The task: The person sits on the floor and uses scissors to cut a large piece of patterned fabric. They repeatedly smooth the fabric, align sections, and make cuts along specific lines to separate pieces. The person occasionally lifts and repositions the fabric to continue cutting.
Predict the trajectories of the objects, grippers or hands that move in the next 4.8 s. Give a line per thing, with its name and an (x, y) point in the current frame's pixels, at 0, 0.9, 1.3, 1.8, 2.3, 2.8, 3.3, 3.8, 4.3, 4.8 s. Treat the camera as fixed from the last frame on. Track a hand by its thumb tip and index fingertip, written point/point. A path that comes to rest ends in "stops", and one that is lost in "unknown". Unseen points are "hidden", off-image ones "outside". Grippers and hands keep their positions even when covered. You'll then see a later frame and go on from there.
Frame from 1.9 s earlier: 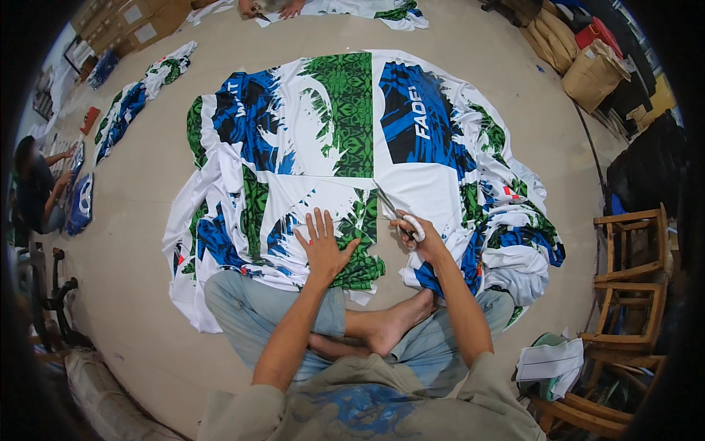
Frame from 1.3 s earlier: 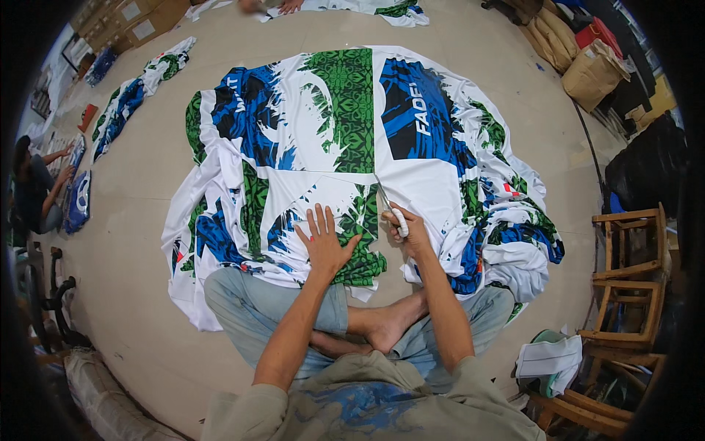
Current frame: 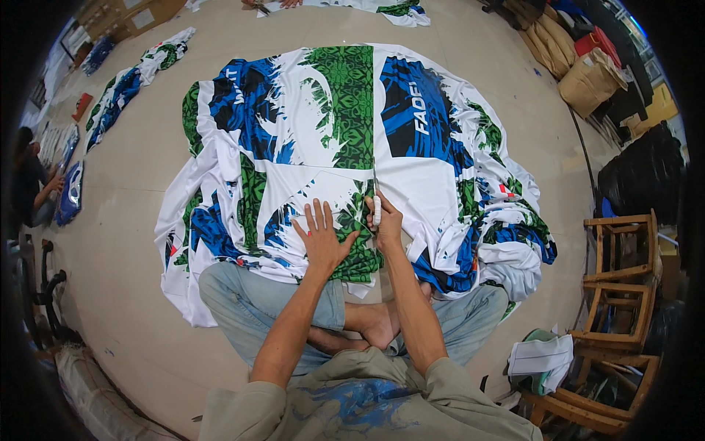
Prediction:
white-handled scissors: (377, 201) (378, 185) (377, 177) (377, 168) (376, 161) (378, 155) (377, 149) (377, 141) (378, 130) (377, 121)
right hand: (367, 199)/(373, 190) (369, 183)/(374, 176) (368, 175)/(373, 167) (369, 165)/(373, 158) (368, 158)/(372, 152) (371, 152)/(374, 144) (375, 146)/(372, 140) (374, 137)/(372, 133) (373, 126)/(372, 124) (369, 117)/(371, 115)

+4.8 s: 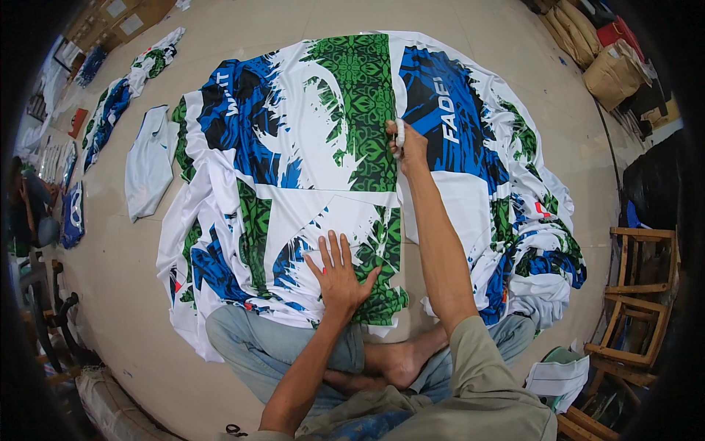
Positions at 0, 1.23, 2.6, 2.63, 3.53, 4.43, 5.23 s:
white-handled scissors: (399, 127) (398, 98) (494, 250) (490, 239) (447, 172) (448, 238) (465, 123)
large white, blue and green printed fabric: (363, 182) (366, 177) (363, 199) (361, 198) (354, 210) (350, 222) (356, 209)
left hand: (378, 269)/(339, 236) (379, 272)/(339, 240) (305, 247)/(284, 224) (305, 236)/(284, 210) (321, 181)/(298, 151) (350, 255)/(309, 223) (321, 176)/(296, 152)
right hand: (389, 123)/(391, 120) (389, 93)/(390, 93) (481, 268)/(501, 254) (479, 260)/(498, 244) (450, 192)/(462, 171) (438, 259)/(453, 237) (451, 128)/(465, 124)

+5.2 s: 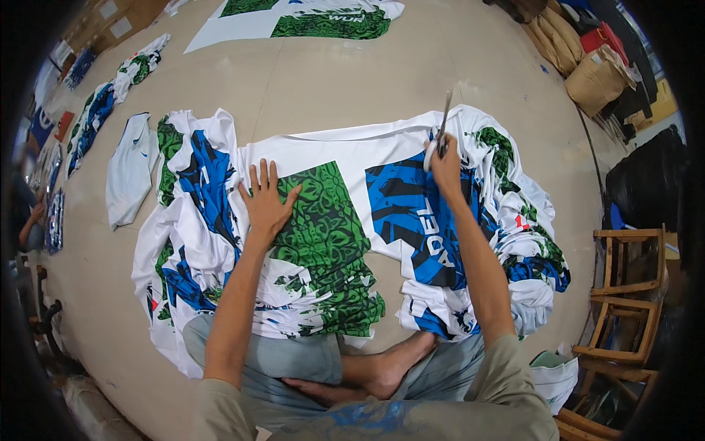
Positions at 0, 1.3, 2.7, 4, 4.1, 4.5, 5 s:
white-handled scissors: (442, 132) (401, 302) (380, 276) (368, 254) (372, 250) (364, 242) (359, 228)
large white, blue and green printed fabric: (331, 220) (324, 236) hidden hidden hidden hidden (310, 234)
left hand: (295, 188)/(271, 163) (351, 289)/(303, 242) unknown
right hand: (427, 138)/(441, 133) (397, 308)/(400, 282) (371, 278)/(371, 258) (358, 255)/(361, 236) (358, 252)/(361, 234) (354, 243)/(356, 225) (349, 229)/(351, 213)

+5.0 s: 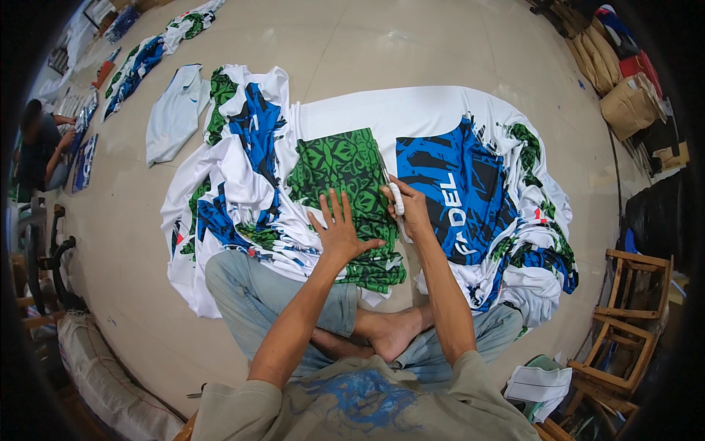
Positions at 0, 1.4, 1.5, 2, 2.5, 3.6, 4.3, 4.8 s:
white-handled scissors: (393, 190) (382, 150) (381, 139) (376, 122) (374, 110) (380, 170) (408, 139) (502, 199)
large white, blue and green printed fabric: (346, 191) (339, 190) (337, 188) (330, 186) (322, 184) (261, 174) (343, 131) (361, 157)
right hand: (385, 188)/(387, 176) (372, 149)/(377, 142) (373, 143)/(376, 137) (374, 121)/(370, 121) (365, 110)/(369, 106) (393, 196)/(390, 170) (413, 160)/(421, 135) (497, 212)/(509, 196)

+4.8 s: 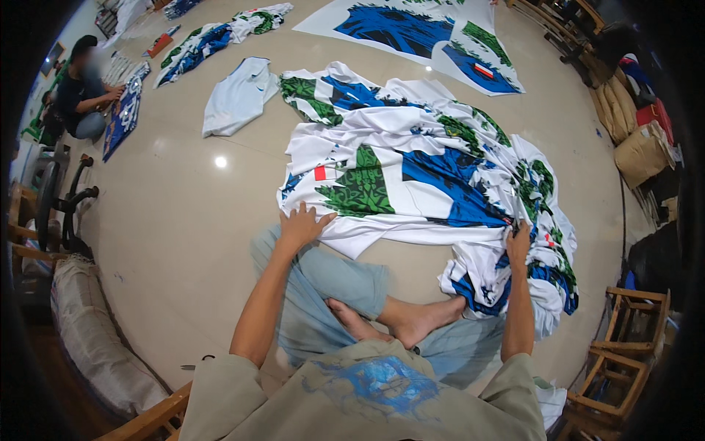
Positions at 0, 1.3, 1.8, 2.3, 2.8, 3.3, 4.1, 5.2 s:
white-handled scissors: (515, 220) (374, 262) (457, 204) (390, 260) (453, 238) (439, 257) (679, 183) (490, 244)
large white, blue and green printed fabric: (402, 165) (390, 169) (390, 172) (373, 173) (371, 173) (393, 181) (491, 93) (356, 143)
left hand: (332, 219)/(311, 207) (339, 214)/(309, 180) (330, 223)/(336, 207) (332, 220)/(336, 207) (317, 217)/(320, 198) (308, 211)/(307, 203) unknown
right hand: (510, 231)/(521, 219) (372, 268)/(377, 249) (442, 208)/(457, 200) (382, 269)/(393, 252) (453, 242)/(465, 228) (436, 274)/(448, 255) (669, 179)/(680, 185) (483, 252)/(495, 239)

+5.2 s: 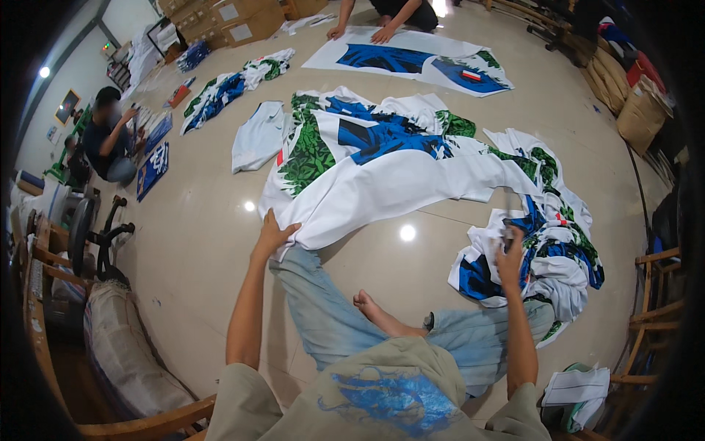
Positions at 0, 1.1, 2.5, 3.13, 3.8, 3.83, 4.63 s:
white-handled scissors: (507, 234) (535, 220) (656, 275) (584, 257) (477, 202) (476, 201) (453, 261)
large white, blue and green printed fabric: (374, 160) (390, 156) (417, 202) (431, 182) stops
left hand: (296, 223)/(275, 210) (260, 215)/(280, 208) (196, 161)/(213, 152) (300, 214)/(289, 207) (392, 198)/(381, 180) (393, 196)/(382, 178) (384, 243)/(361, 216)
right hand: (502, 242)/(511, 227) (521, 220)/(525, 211) (661, 263)/(662, 256) (571, 261)/(580, 257) (472, 217)/(483, 202) (471, 217)/(482, 201) (450, 268)/(461, 249)

